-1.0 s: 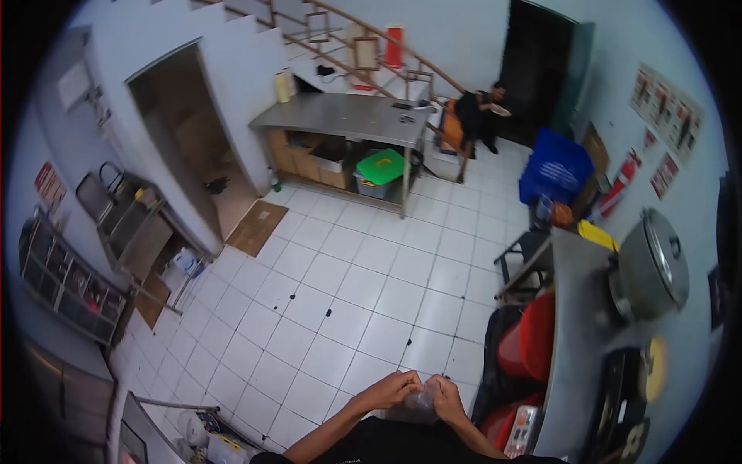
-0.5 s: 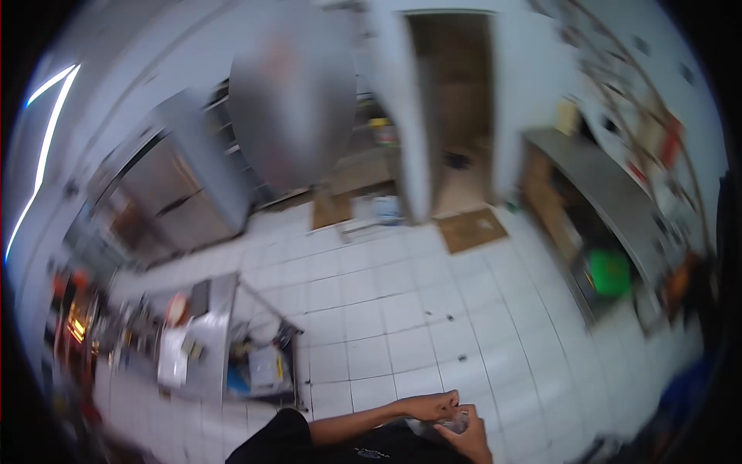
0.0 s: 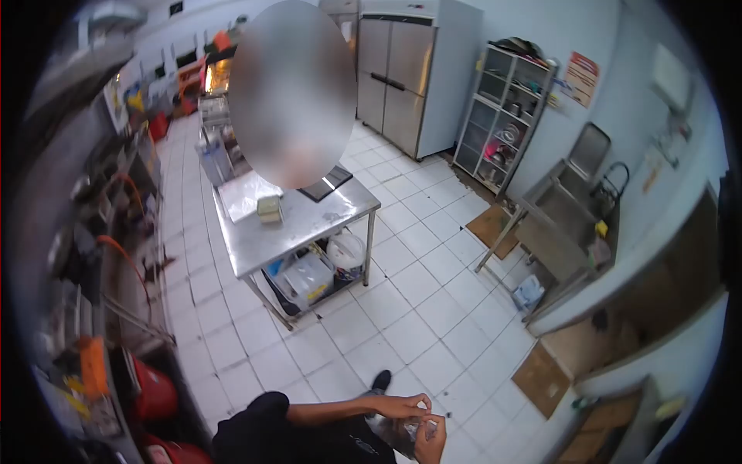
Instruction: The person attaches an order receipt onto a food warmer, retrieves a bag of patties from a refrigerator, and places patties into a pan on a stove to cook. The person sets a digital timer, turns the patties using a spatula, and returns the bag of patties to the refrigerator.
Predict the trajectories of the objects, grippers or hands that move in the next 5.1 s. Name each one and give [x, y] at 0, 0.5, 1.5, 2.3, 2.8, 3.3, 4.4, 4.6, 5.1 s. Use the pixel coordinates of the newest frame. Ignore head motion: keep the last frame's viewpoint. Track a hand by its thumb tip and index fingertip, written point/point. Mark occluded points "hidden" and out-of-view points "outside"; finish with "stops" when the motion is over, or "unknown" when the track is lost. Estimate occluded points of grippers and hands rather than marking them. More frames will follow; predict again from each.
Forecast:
clear plastic bag of patties: [408, 434] [485, 289] [405, 111] [340, 87] [317, 76] [298, 70] [293, 61] [299, 59] [329, 41]
left hand: [426, 412]/[427, 410] [481, 282]/[488, 265] [398, 112]/[399, 115] [335, 84]/[335, 85] [316, 71]/[315, 73] [299, 67]/[297, 69] [292, 59]/[292, 61] [301, 56]/[300, 59] [329, 39]/[330, 41]
right hand: [420, 423]/[421, 420] [496, 279]/[499, 283] [402, 112]/[405, 101] [336, 84]/[337, 85] [317, 74]/[318, 76] [298, 67]/[298, 68] [328, 39]/[330, 39] [319, 45]/[322, 43] [312, 45]/[314, 48]

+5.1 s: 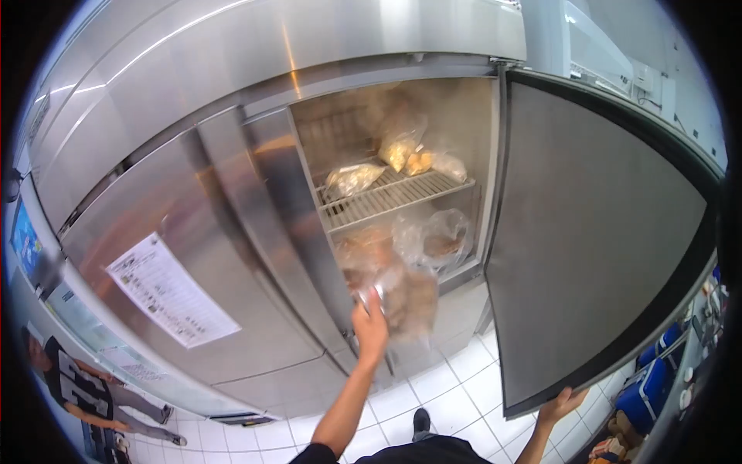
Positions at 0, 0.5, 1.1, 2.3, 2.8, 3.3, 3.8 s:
clear plastic bag of patties: [405, 304] [406, 143] [417, 141] hidden hidden hidden hidden
stainless steel upper refrigerator door with paper sheet: [594, 238] [613, 241] [593, 247] [450, 203] [450, 203] hidden hidden
left hand: [372, 292]/[380, 302] [424, 141]/[420, 140] [439, 159]/[414, 132] [429, 389]/[426, 385] [516, 402]/[517, 395] [580, 343]/[576, 348] [656, 285]/[648, 294]
right hand: [569, 388]/[583, 369] [562, 402]/[580, 383] [464, 402]/[492, 383] outside [526, 449]/[516, 458] [609, 384]/[604, 388] [636, 356]/[632, 365]

